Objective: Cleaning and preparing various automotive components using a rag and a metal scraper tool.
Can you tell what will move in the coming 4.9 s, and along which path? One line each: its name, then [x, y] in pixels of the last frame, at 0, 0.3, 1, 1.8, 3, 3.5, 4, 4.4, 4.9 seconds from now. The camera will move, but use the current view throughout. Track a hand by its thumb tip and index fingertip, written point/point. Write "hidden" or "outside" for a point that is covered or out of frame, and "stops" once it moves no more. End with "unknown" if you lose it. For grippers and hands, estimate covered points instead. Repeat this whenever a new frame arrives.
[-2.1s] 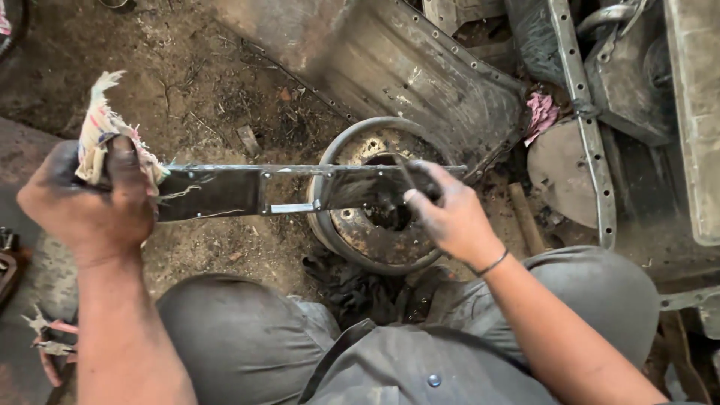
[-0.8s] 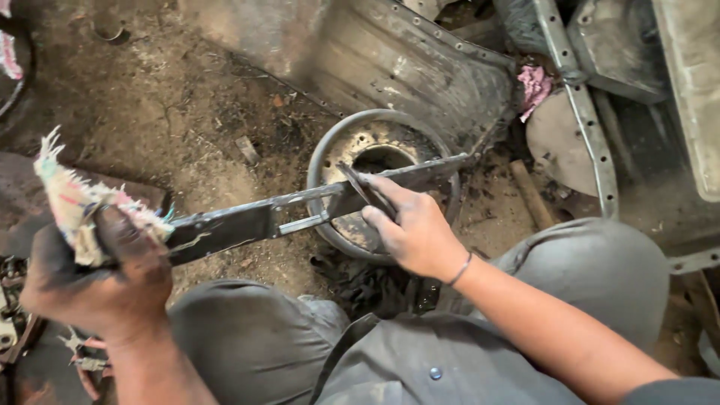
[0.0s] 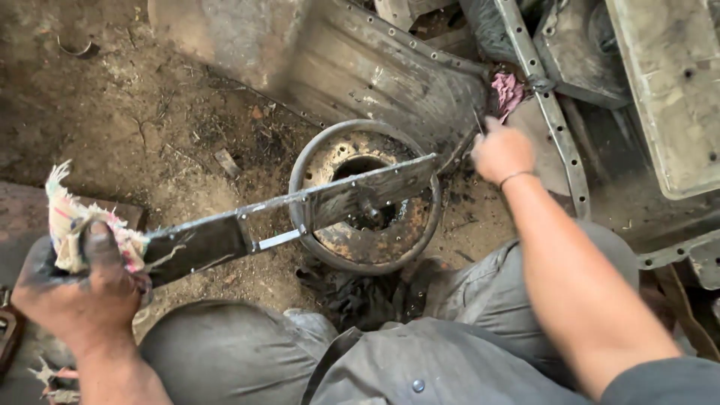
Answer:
long dark metal cover plate: [287, 220] [286, 221] [305, 209] [358, 207] [406, 169] [378, 183] [369, 197] [406, 161] [341, 204]
frayed white multicolored rag: [90, 225] [89, 228] [124, 258] [255, 290] [372, 196] [326, 172] [319, 158] [331, 135] [324, 145]
flat metal scraper blade: [480, 126] [464, 141] [456, 132] [485, 87] [475, 90] [480, 75] [401, 136] [350, 180] [380, 192]
left hand: [91, 231]/[105, 241] [92, 236]/[102, 237] [139, 258]/[139, 245] [277, 284]/[264, 285] [369, 215]/[351, 217] [331, 177]/[328, 174] [326, 160]/[322, 157] [343, 147]/[324, 123] [344, 157]/[335, 156]
right hand: [472, 126]/[460, 120] [461, 141]/[452, 128] [446, 127]/[445, 133] [463, 99]/[467, 97] [457, 106]/[468, 102] [463, 90]/[474, 81] [403, 158]/[396, 143] [347, 194]/[337, 176] [392, 204]/[368, 189]

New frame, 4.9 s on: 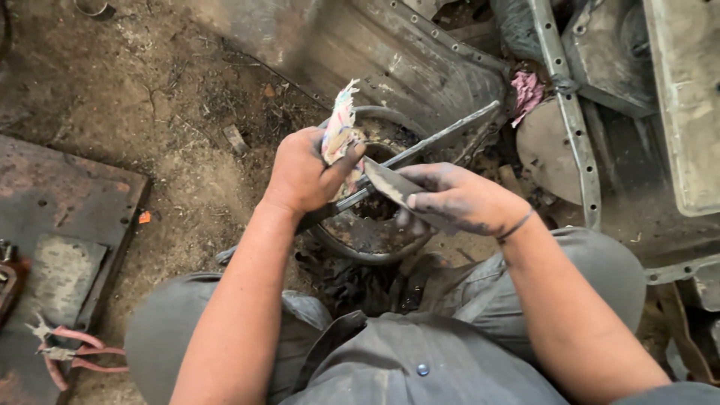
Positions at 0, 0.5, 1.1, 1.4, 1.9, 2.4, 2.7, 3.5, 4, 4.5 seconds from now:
long dark metal cover plate: [356, 197] [368, 187] [392, 172] [405, 168] [401, 172] [400, 173] [395, 176] [390, 177] [390, 176] [397, 171]
frayed white multicolored rag: [342, 135] [318, 129] [345, 141] [359, 151] [360, 157] [362, 158] [365, 160] [365, 158] [362, 158] [358, 154]
flat metal scraper blade: [396, 188] [396, 131] [532, 100] [541, 96] [548, 96] [541, 96] [527, 99] [503, 103] [523, 99] [535, 106]
left hand: [362, 149]/[352, 147] [337, 133]/[340, 140] [371, 177]/[352, 159] [370, 206]/[368, 171] [363, 207]/[359, 175] [364, 209]/[361, 174] [366, 211]/[360, 176] [364, 210]/[359, 177] [364, 207]/[358, 176] [363, 204]/[359, 170]
right hand: [409, 201]/[383, 183] [454, 140]/[403, 119] [499, 102]/[496, 96] [504, 109]/[510, 96] [507, 107]/[511, 98] [501, 111]/[503, 105] [488, 117]/[488, 113] [472, 124]/[472, 126] [477, 121]/[480, 122] [495, 118]/[497, 112]

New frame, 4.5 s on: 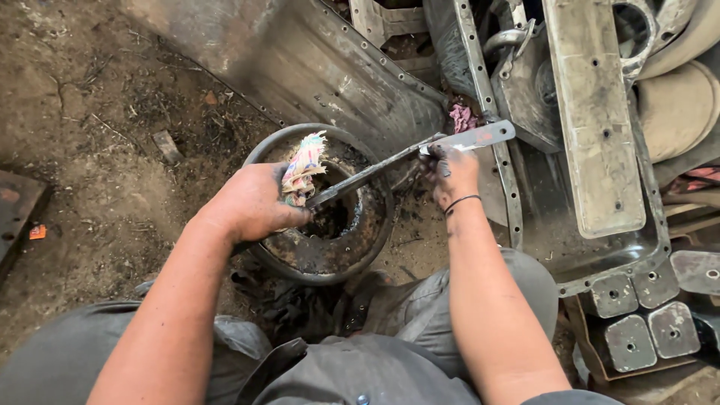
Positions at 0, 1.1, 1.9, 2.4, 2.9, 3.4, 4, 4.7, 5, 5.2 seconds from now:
long dark metal cover plate: [341, 189] [335, 191] [334, 188] [329, 191] [326, 194] [330, 192] [334, 191] [341, 187] stops
flat metal scraper blade: [468, 139] [445, 130] [439, 129] [406, 139] [380, 134] [412, 119] [419, 115] [465, 112] [476, 117] [471, 119]
right hand: [435, 146]/[436, 141] [406, 151]/[408, 152] [397, 151]/[400, 154] [377, 167]/[382, 169] [363, 172]/[369, 177] [389, 152]/[397, 150] [400, 147]/[405, 141] [431, 140]/[437, 135] stops

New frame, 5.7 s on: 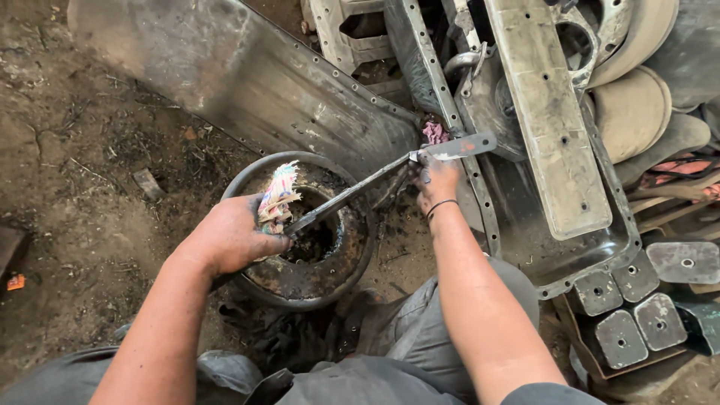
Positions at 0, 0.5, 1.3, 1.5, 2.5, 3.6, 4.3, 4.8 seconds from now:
long dark metal cover plate: [321, 211] [319, 213] [320, 213] [322, 211] [307, 218] [306, 214] [302, 214] [279, 237]
frayed white multicolored rag: [277, 199] [278, 198] [283, 196] [284, 193] [288, 189] [286, 186] [281, 185] [183, 257]
flat metal scraper blade: [454, 149] [453, 154] [447, 160] [434, 163] [376, 177] [371, 186] [354, 189] [360, 185]
left hand: [282, 247]/[278, 220] [284, 249]/[278, 219] [289, 245]/[283, 217] [291, 241]/[287, 211] [293, 240]/[288, 206] [292, 238]/[289, 206] [292, 235]/[284, 197] [174, 320]/[172, 285]
right hand: [422, 153]/[426, 150] [420, 158]/[423, 155] [411, 163]/[411, 163] [399, 167]/[401, 167] [334, 193]/[334, 194] [332, 204]/[330, 208] [313, 212]/[312, 209] [319, 209]/[319, 214]

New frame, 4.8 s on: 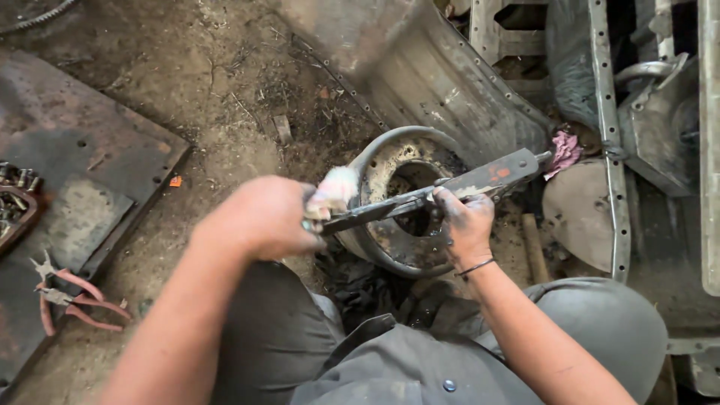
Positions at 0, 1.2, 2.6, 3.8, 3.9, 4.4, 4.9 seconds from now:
long dark metal cover plate: [405, 202] [363, 197] [377, 212] [359, 211] [385, 204] [372, 207] [384, 202]
frayed white multicolored rag: [332, 194] [341, 169] [324, 208] [320, 200] [320, 198] stops
flat metal scraper blade: [487, 177] hidden [468, 180] [412, 204] [396, 204] [428, 196] [515, 149]
left hand: [316, 244]/[314, 215] [325, 205]/[322, 198] [307, 251]/[314, 225] [307, 240]/[307, 218] stops

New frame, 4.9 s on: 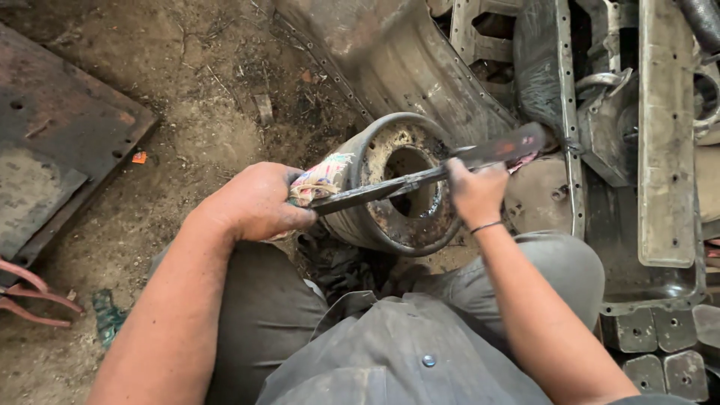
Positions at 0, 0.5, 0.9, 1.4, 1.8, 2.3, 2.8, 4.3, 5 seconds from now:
flat metal scraper blade: [498, 149] [510, 152] [487, 161] [476, 167] [465, 160] [475, 145] [527, 149] [455, 89] [380, 144]
right hand: [446, 168]/[447, 171] [459, 166]/[460, 166] [441, 174]/[439, 171] [441, 177]/[438, 175] [433, 179]/[430, 177] [433, 174]/[435, 176] [479, 166]/[477, 161] [416, 124]/[418, 131] [374, 147]/[364, 136]

